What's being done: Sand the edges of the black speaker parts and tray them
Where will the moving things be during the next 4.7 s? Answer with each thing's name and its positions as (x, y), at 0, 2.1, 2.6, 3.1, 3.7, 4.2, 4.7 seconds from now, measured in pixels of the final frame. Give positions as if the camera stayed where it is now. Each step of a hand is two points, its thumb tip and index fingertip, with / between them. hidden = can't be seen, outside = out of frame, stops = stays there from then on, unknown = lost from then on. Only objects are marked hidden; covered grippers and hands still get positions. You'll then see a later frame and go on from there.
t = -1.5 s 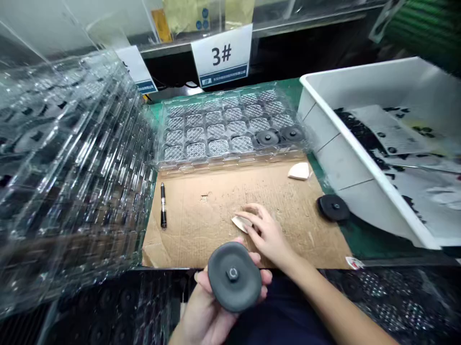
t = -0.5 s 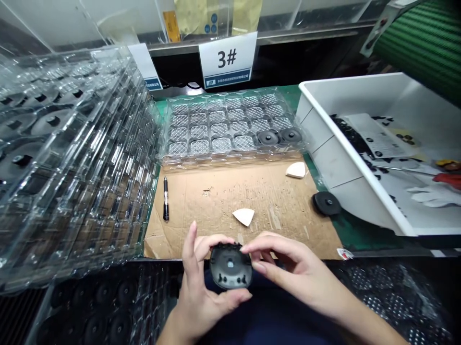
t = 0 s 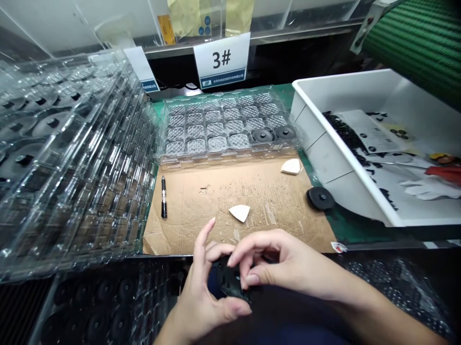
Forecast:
black speaker part: (230, 282) outside outside hidden hidden hidden hidden
left hand: (242, 312)/(209, 221) outside unknown

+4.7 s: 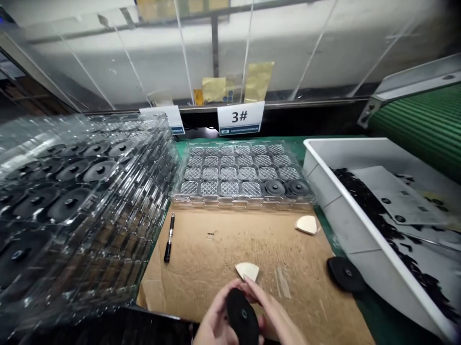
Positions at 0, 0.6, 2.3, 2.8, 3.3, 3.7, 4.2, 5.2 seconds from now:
white wedge-shaped sanding sponge: (248, 271) (227, 268) (265, 288) (255, 295) (243, 302) (260, 307) (246, 318) (228, 326)
black speaker part: (243, 315) (201, 289) (230, 313) (225, 309) outside (217, 339) (225, 330) outside
left hand: (236, 328)/(233, 280) (188, 303)/(200, 267) (213, 320)/(226, 280) (217, 342)/(223, 295) outside/(219, 311) (192, 342)/(219, 297) (210, 340)/(219, 293) unknown
right hand: (251, 323)/(246, 276) (227, 276)/(218, 262) (260, 294)/(247, 279) outside/(214, 337) (257, 305)/(235, 302) (259, 313)/(251, 294) (254, 326)/(239, 303) outside

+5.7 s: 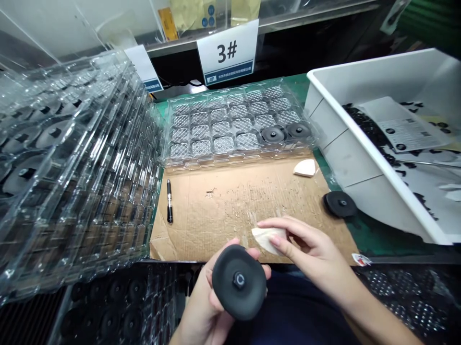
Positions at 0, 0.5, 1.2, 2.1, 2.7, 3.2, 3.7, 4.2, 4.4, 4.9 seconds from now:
white wedge-shaped sanding sponge: (269, 239) (230, 261) (263, 242) (238, 279) (246, 237) (238, 235) (268, 238) (228, 267) (229, 251) (241, 270)
black speaker part: (239, 282) (236, 264) (221, 252) (224, 254) (235, 266) (251, 282) (241, 272) (237, 251) (241, 278) (246, 293)
left hand: (238, 276)/(235, 241) (226, 280)/(231, 239) (208, 261)/(214, 227) (223, 257)/(225, 233) unknown
right hand: (269, 235)/(259, 230) (265, 270)/(237, 275) (261, 233)/(249, 231) (233, 266)/(213, 269) (266, 260)/(242, 257) (258, 241)/(236, 230) (269, 243)/(261, 229) (258, 272)/(233, 254) (251, 269)/(224, 253) (258, 291)/(227, 291)

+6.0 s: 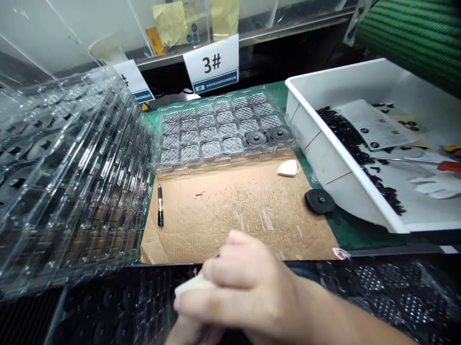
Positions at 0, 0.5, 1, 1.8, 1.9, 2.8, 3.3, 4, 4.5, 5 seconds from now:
white wedge-shaped sanding sponge: (192, 286) (232, 217) (248, 222) (223, 247) (204, 251) (218, 267) (246, 236) (212, 284) (240, 251) (230, 239)
black speaker part: (214, 262) (213, 256) (218, 246) (222, 267) (219, 278) (201, 263) (199, 254) (207, 257) (226, 263) (227, 294)
left hand: (216, 272)/(221, 256) (191, 263)/(210, 233) (201, 252)/(215, 226) (210, 277)/(218, 238) (197, 286)/(224, 251) (189, 281)/(197, 237) (188, 272)/(193, 231) (199, 264)/(205, 237) (217, 275)/(219, 235) (208, 267)/(223, 234)
right hand: (222, 277)/(202, 283) (234, 221)/(219, 221) (245, 222)/(233, 215) (241, 263)/(220, 257) (225, 258)/(201, 263) (228, 266)/(209, 260) (247, 232)/(236, 229) (212, 274)/(193, 270) (250, 260)/(228, 249) (223, 255)/(204, 259)

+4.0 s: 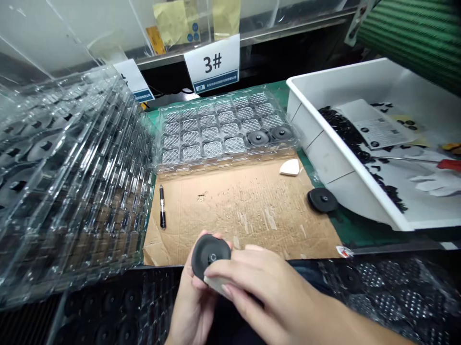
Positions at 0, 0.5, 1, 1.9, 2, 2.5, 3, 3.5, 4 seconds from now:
white wedge-shaped sanding sponge: (218, 285) (246, 251) (234, 239) (224, 227) stops
black speaker part: (211, 258) (232, 263) (235, 295) (188, 252) (182, 252) (187, 252) (225, 251) (232, 240) (245, 252)
left hand: (204, 265)/(209, 237) (224, 276)/(223, 235) (214, 268)/(227, 234) (157, 250)/(188, 223) (163, 262)/(169, 219) (200, 271)/(140, 234) (210, 267)/(222, 254) (215, 237)/(226, 256) (228, 233)/(240, 244)
right hand: (219, 275)/(199, 271) (258, 260)/(234, 249) (232, 256)/(211, 260) (223, 227)/(212, 223) (223, 228)/(213, 224) (226, 234)/(217, 232) (226, 231)/(225, 226) (257, 219)/(241, 218) (247, 283)/(225, 234)

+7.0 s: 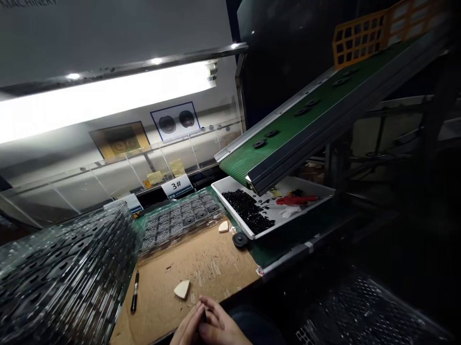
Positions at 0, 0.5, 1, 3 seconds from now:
white wedge-shaped sanding sponge: (182, 288) (182, 288) (182, 288) (173, 245)
black speaker part: (202, 320) (191, 309) (173, 302) (173, 286)
right hand: (205, 331)/(195, 299) (193, 322)/(188, 294) (178, 296)/(180, 283) (176, 248)/(170, 247)

